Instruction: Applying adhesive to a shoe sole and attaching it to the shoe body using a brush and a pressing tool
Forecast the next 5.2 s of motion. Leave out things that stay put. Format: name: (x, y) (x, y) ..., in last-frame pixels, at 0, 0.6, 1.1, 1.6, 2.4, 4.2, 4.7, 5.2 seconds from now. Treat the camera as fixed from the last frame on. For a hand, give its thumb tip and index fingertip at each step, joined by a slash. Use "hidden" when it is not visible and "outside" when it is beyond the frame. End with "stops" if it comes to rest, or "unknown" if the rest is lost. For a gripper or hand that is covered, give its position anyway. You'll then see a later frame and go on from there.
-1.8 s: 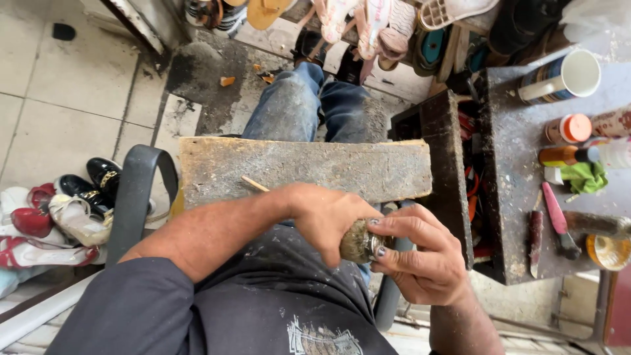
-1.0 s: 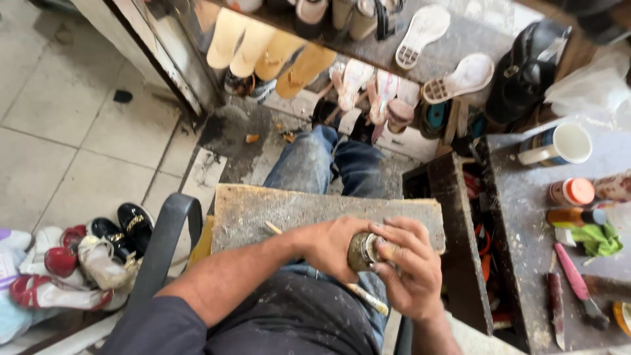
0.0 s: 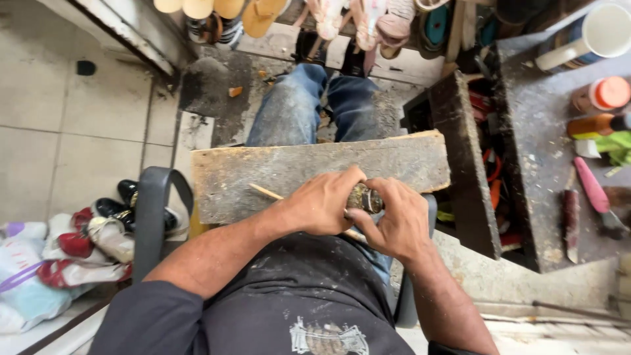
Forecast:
glue-crusted glass jar with metal lid: (365, 198) (542, 117) (546, 105) (556, 110) stops
small white plastic jar: (588, 99) hidden hidden (603, 111) outside (324, 185) (325, 111) (335, 126)
orange plastic lid: (612, 93) (612, 93) (610, 99) (609, 105) outside hidden (549, 181) (549, 181)
long wooden brush: (270, 193) (270, 193) (270, 193) (270, 193) (270, 193) (270, 193) (270, 193) (308, 225)
left hand: (345, 219)/(359, 186) (308, 207)/(307, 163) (295, 201)/(297, 168) (296, 203)/(299, 174) (307, 195)/(309, 159) (316, 214)/(339, 183) (321, 125)/(332, 100) (319, 131)/(330, 122)
right hand: (350, 215)/(366, 184) (538, 119)/(576, 108) (545, 100)/(568, 105) (626, 119)/(625, 131) outside (507, 186)/(496, 184) (462, 190)/(472, 186) (360, 246)/(362, 249)

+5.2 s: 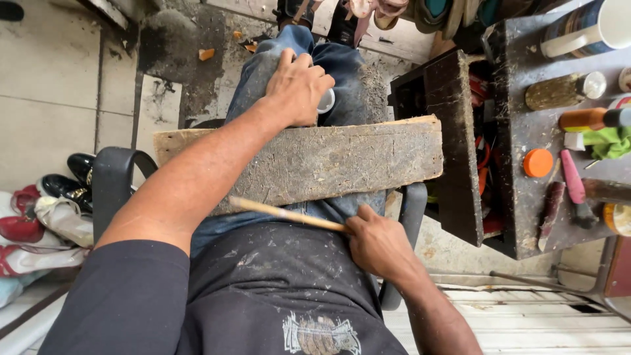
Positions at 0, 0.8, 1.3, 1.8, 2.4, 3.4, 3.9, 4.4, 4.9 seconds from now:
long wooden brush: (304, 218) (443, 176) (447, 157) (427, 152) (436, 158) (411, 102) (411, 106) (462, 155) (301, 81)
pale pink strappy sandal: outside outside outside outside outside (309, 178) (260, 174) (232, 166) (199, 149)
left hand: (308, 105)/(320, 94) (374, 0)/outside outside outside outside (225, 189)/(277, 192) (222, 174)/(256, 161) (182, 167)/(222, 145) (148, 162)/(172, 129)
right hand: (351, 232)/(353, 234) (382, 169)/(386, 168) (387, 151)/(389, 155) (380, 153)/(384, 154) (373, 155)/(378, 153) (357, 151)/(371, 140) (372, 127)/(359, 131) (371, 128)/(372, 127) (314, 117)/(323, 98)

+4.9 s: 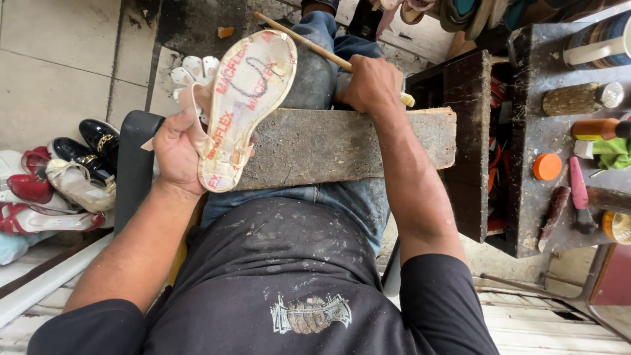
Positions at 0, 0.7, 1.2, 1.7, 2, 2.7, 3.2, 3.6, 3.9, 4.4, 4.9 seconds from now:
long wooden brush: (333, 58) (335, 50) (373, 100) (516, 143) (460, 125) (467, 82) (457, 98) (438, 168) (443, 198) (448, 198) (441, 216)
pale pink strappy sandal: (244, 106) (247, 119) (232, 105) (243, 96) (259, 99) (280, 118) (276, 114) (304, 107) (327, 104) (326, 112) (330, 110)
left hand: (193, 116)/(215, 87) (201, 126)/(227, 97) (179, 120)/(210, 85) (193, 106)/(219, 73) (205, 100)/(237, 74) (240, 88)/(291, 101) (234, 84)/(289, 81) (253, 88)/(309, 81) (274, 94)/(312, 88) (283, 96)/(318, 82) (292, 101)/(320, 89)
right hand: (342, 95)/(352, 78) (341, 83)/(351, 66) (375, 115)/(389, 122) (455, 102)/(428, 106) (380, 99)/(390, 96) (393, 76)/(400, 73) (423, 74)/(429, 83) (373, 166)/(389, 147) (358, 183)/(373, 172) (353, 168)/(379, 171) (333, 185)/(365, 194)

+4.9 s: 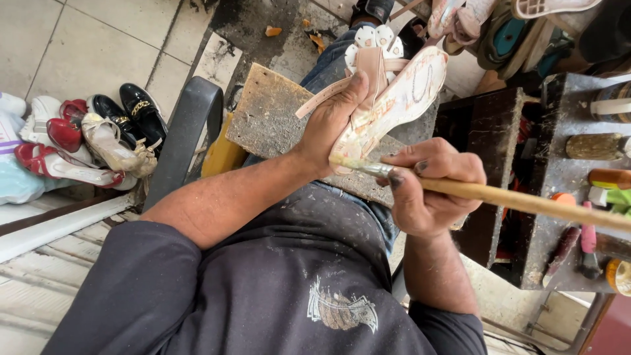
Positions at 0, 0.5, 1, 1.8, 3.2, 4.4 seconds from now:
long wooden brush: (498, 196) (507, 184) (497, 176) (488, 193) (487, 208) (534, 161)
pale pink strappy sandal: (388, 106) (385, 114) (384, 117) (379, 118) (372, 106) (318, 136)
left hand: (357, 92)/(383, 86) (361, 86)/(387, 81) (362, 92)/(375, 119) (364, 79)/(372, 107) (355, 73)/(364, 109) (301, 100)/(334, 115)
right hand: (401, 159)/(426, 172) (435, 141)/(447, 156) (407, 154)/(430, 169) (400, 147)/(411, 170) (403, 171)/(419, 182) (485, 140)/(477, 136)

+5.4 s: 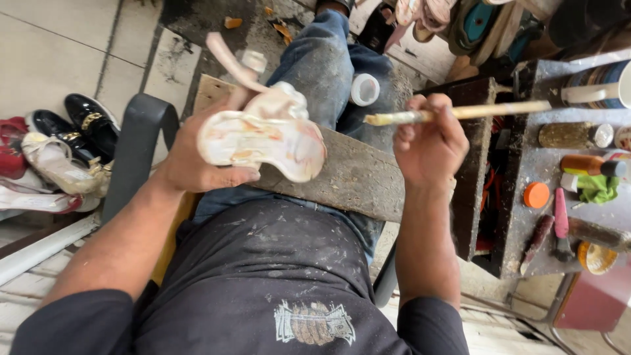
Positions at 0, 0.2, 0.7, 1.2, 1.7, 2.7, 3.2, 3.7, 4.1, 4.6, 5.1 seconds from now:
long wooden brush: (463, 111) (507, 168) (498, 263) (504, 214) (490, 213) (478, 189) (489, 233) (501, 242) (518, 205) (504, 226) (514, 201)
pale pink strappy sandal: (262, 142) (290, 165) (319, 189) (323, 186) (325, 183) (306, 189) (309, 184) (317, 191) stops
left hand: (254, 177)/(257, 102) (266, 176)/(295, 134) (325, 177)/(342, 127) (325, 178)/(343, 137) (325, 170)/(336, 136) (294, 167)/(310, 140) (290, 166)/(309, 129) (302, 169)/(326, 126) (315, 169)/(339, 129) (322, 166)/(350, 128) (323, 168)/(349, 129)
right hand: (438, 106)/(428, 109) (463, 170)/(460, 159) (383, 170)/(409, 186) (398, 156)/(415, 175) (388, 155)/(397, 171) (380, 161)/(404, 163) (388, 167)/(404, 183) (397, 165)/(415, 182) (410, 159)/(424, 180) (400, 169)/(409, 184) (425, 143)/(446, 159)

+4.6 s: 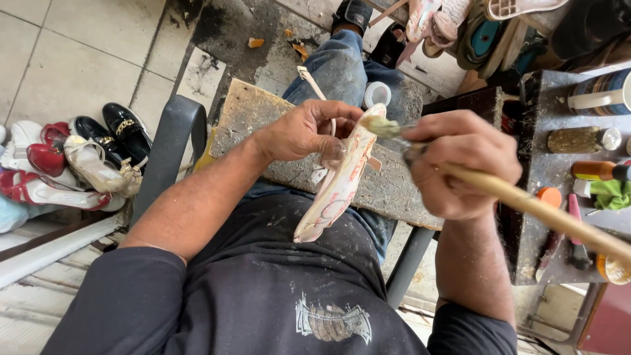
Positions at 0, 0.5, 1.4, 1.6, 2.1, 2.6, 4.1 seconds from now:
long wooden brush: (508, 193) (516, 172) (524, 155) (504, 162) (506, 145) (453, 111) (422, 126)
pale pink strappy sandal: (341, 177) (339, 177) (342, 182) (332, 178) (317, 169) (312, 154) (314, 167)
left hand: (341, 152)/(367, 119) (342, 153)/(367, 120) (340, 165)/(364, 126) (324, 159)/(345, 119) (301, 139)/(326, 108) (294, 135)/(312, 97) (310, 145)/(322, 118)
right hand: (412, 148)/(421, 159) (435, 125)/(454, 137) (439, 111)/(460, 125) (414, 137)/(440, 152) (428, 119)/(428, 117) (394, 101)/(393, 97) (348, 136)/(364, 136)

